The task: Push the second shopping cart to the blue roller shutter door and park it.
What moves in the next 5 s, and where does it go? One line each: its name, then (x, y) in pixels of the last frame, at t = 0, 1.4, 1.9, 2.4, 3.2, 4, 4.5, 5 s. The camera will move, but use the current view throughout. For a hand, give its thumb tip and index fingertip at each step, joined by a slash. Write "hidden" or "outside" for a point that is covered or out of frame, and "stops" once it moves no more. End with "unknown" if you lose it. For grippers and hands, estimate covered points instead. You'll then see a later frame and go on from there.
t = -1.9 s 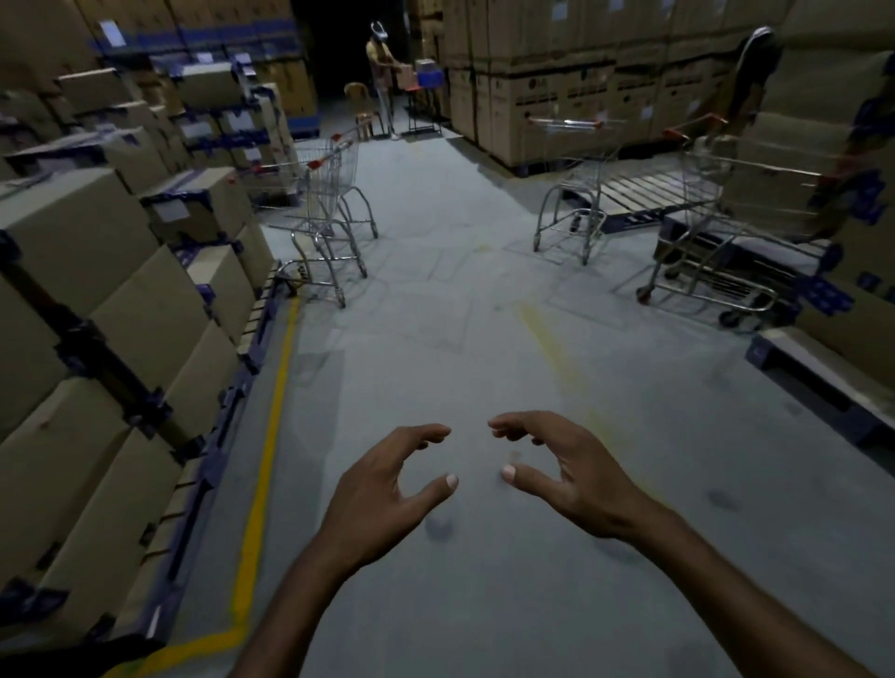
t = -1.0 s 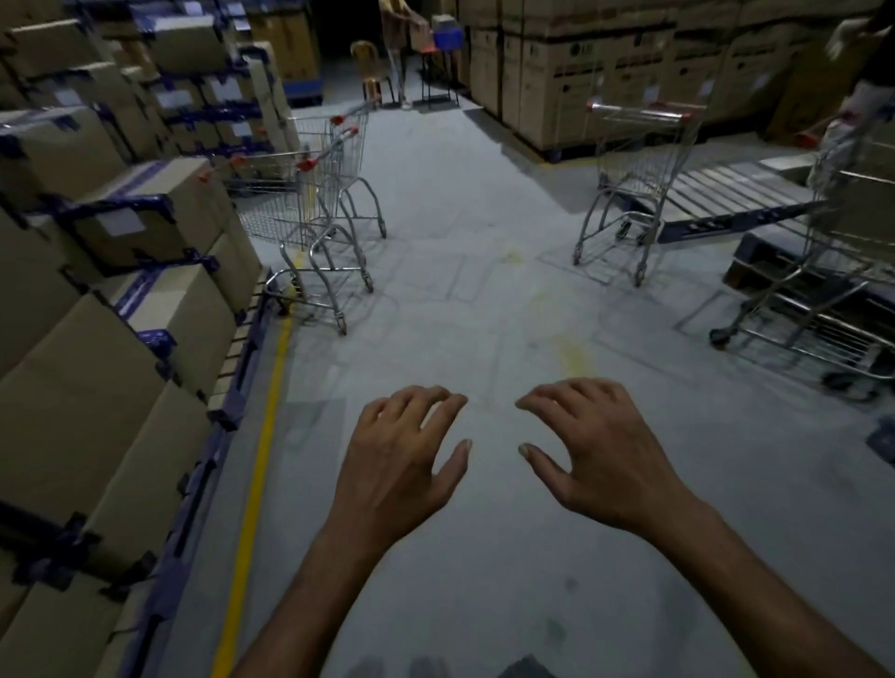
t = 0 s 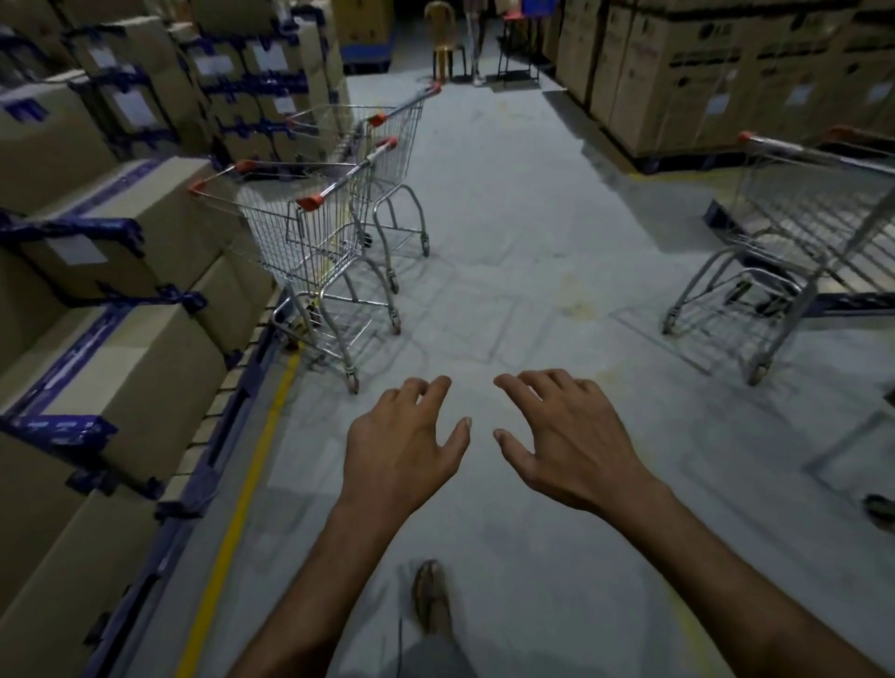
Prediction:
wire shopping cart with red corners: (310, 245) (310, 245) (310, 245) (298, 252) (304, 251) (324, 255) (343, 268) (366, 301)
left hand: (465, 419)/(443, 383) (384, 162)/(367, 133) (359, 173)/(338, 153) (359, 176)/(333, 169) (370, 183)/(360, 171) (399, 180)/(389, 187) (445, 185)/(438, 191) (492, 204)/(481, 215)
right hand: (499, 432)/(505, 380) (399, 167)/(380, 128) (364, 171)/(337, 139) (362, 175)/(339, 162) (380, 175)/(365, 167) (410, 173)/(407, 169) (447, 173)/(448, 169) (493, 193)/(490, 188)

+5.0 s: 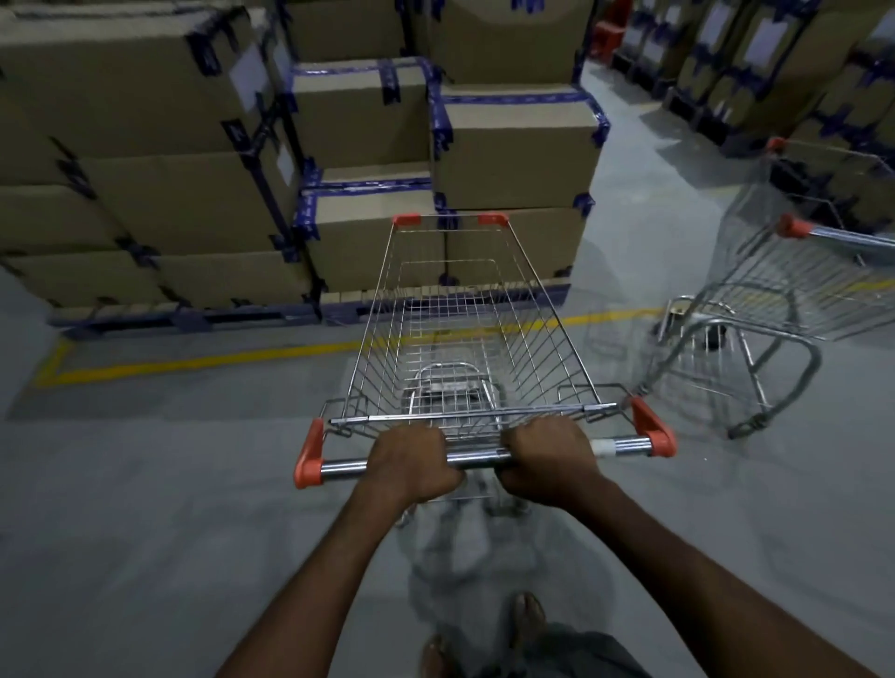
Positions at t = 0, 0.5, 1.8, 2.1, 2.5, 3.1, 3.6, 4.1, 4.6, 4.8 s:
wire shopping cart with red corners: (459, 356) (390, 399) (85, 597) outside outside outside outside outside outside outside
left hand: (454, 470)/(433, 454) (415, 543)/(386, 526) outside outside outside outside outside outside outside outside
right hand: (511, 470)/(526, 462) (461, 517)/(477, 499) outside outside outside outside outside outside outside outside

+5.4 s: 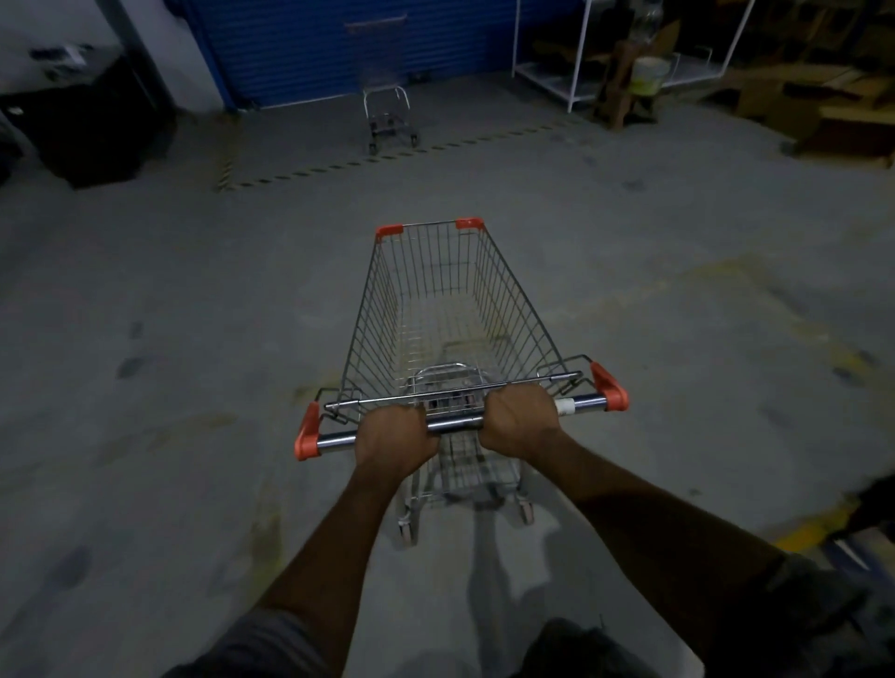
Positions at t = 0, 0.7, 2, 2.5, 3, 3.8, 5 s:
wire shopping cart with red corners: (445, 356) (425, 260) (415, 168) (416, 147) (411, 130) (365, 115) (313, 92)
left hand: (429, 440)/(411, 435) (413, 241)/(400, 244) (393, 124)/(388, 128) (405, 100)/(397, 104) (408, 79)/(407, 82) (376, 57)/(371, 55) (308, 44)/(304, 44)
right hand: (488, 422)/(499, 418) (448, 233)/(454, 232) (412, 118)/(418, 120) (417, 96)/(422, 101) (421, 78)/(422, 77) (386, 61)/(383, 59) (324, 47)/(327, 47)

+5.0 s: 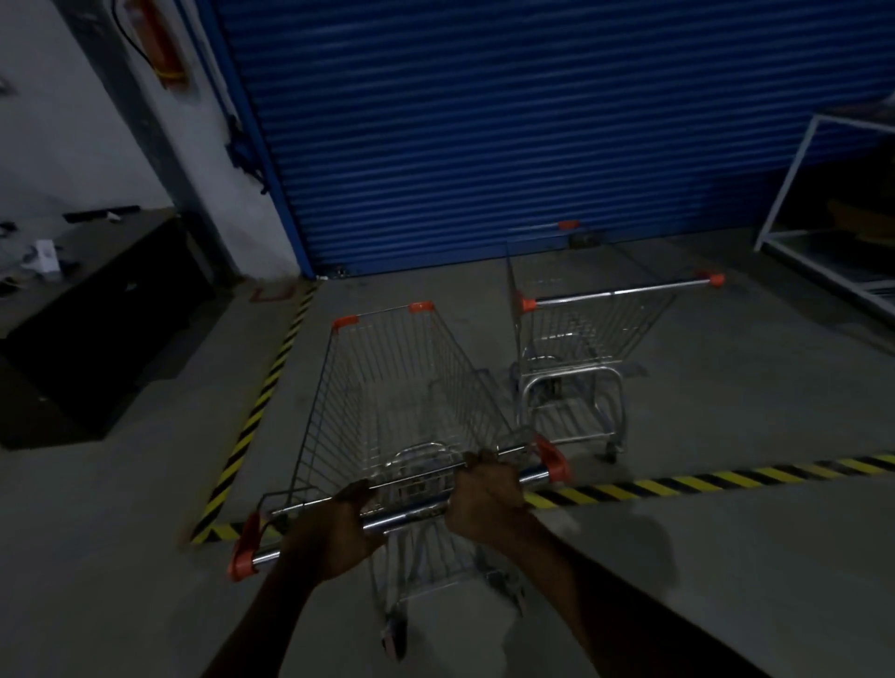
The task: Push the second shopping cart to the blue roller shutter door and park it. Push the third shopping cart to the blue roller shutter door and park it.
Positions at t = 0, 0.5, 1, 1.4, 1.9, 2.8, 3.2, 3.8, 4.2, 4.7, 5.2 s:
wire shopping cart with red corners: (403, 436) (395, 372) (424, 324) (441, 300) (443, 299) (443, 299) (443, 299) hidden hidden hidden hidden
left hand: (386, 540)/(376, 491) (364, 390)/(355, 364) (369, 320)/(368, 301) (380, 296)/(374, 266) (429, 348)/(436, 307) (514, 397)/(528, 355) (590, 410)/(617, 369) (844, 668)/outside unknown
right hand: (456, 516)/(469, 499) (411, 372)/(420, 372) (408, 302)/(419, 306) (423, 283)/(436, 278) (468, 323)/(478, 304) (569, 417)/(584, 395) (628, 424)/(670, 417) outside unknown

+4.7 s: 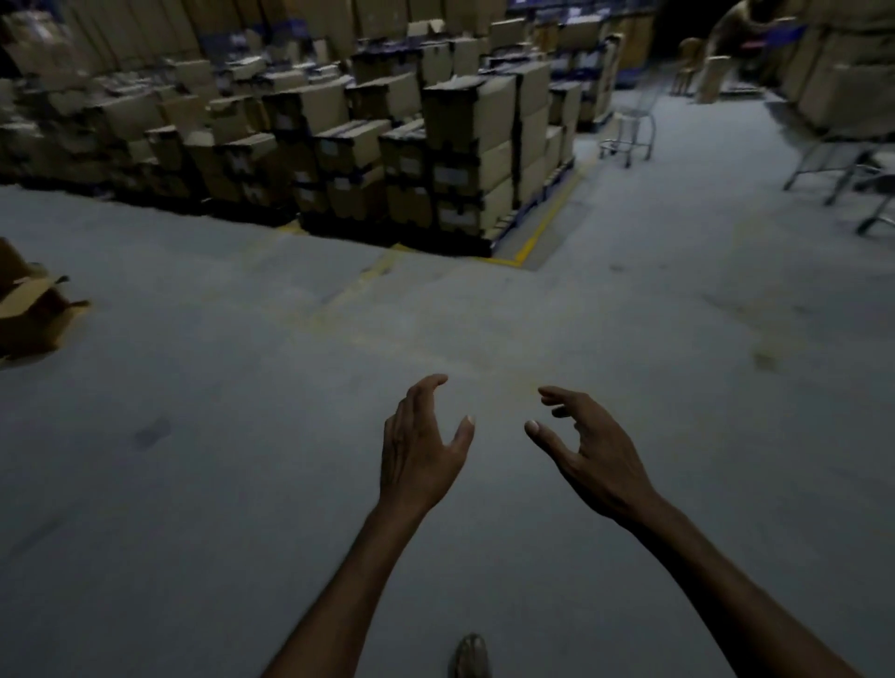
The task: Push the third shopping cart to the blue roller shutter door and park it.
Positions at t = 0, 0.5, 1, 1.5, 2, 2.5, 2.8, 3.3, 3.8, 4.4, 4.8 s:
left hand: (474, 412)/(449, 372) (546, 275)/(539, 244) (625, 225)/(624, 199) (664, 180)/(663, 159) (681, 144)/(682, 127) (720, 129)/(723, 113) (748, 112)/(750, 97) (765, 101)/(769, 88) (787, 83)/(793, 71) (817, 69)/(822, 57) (833, 65)/(840, 55)
right hand: (534, 417)/(545, 384) (596, 273)/(608, 263) (676, 219)/(688, 213) (698, 172)/(705, 170) (709, 139)/(717, 138) (746, 124)/(753, 127) (771, 108)/(777, 111) (783, 97)/(788, 101) (802, 84)/(807, 88) (833, 70)/(838, 72) (845, 66)/(851, 68)

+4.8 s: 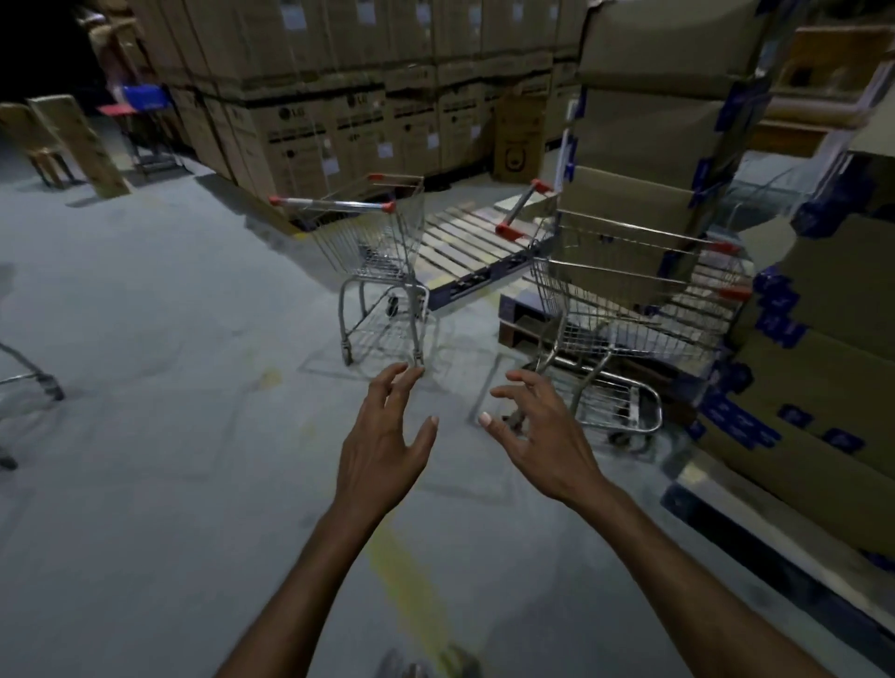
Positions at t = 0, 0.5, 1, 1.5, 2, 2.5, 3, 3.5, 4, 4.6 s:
wire shopping cart with red corners: (622, 308) (622, 308) (622, 308) (616, 299) (612, 309) (592, 326) (601, 345) (573, 399) (568, 487) (579, 675)
left hand: (433, 408)/(420, 358) (429, 288)/(426, 257) (471, 220)/(472, 202) (484, 218)/(496, 201) (484, 228)/(502, 212) (470, 260)/(492, 237) (453, 267)/(473, 253) (408, 293)/(427, 296) (366, 346)/(385, 346) (343, 441)/(363, 433)
right hand: (481, 407)/(489, 385) (460, 288)/(470, 278) (493, 225)/(500, 216) (484, 216)/(498, 212) (488, 229)/(501, 216) (494, 270)/(501, 271) (467, 267)/(493, 286) (406, 295)/(418, 335) (361, 365)/(370, 382) (291, 487)/(293, 495)

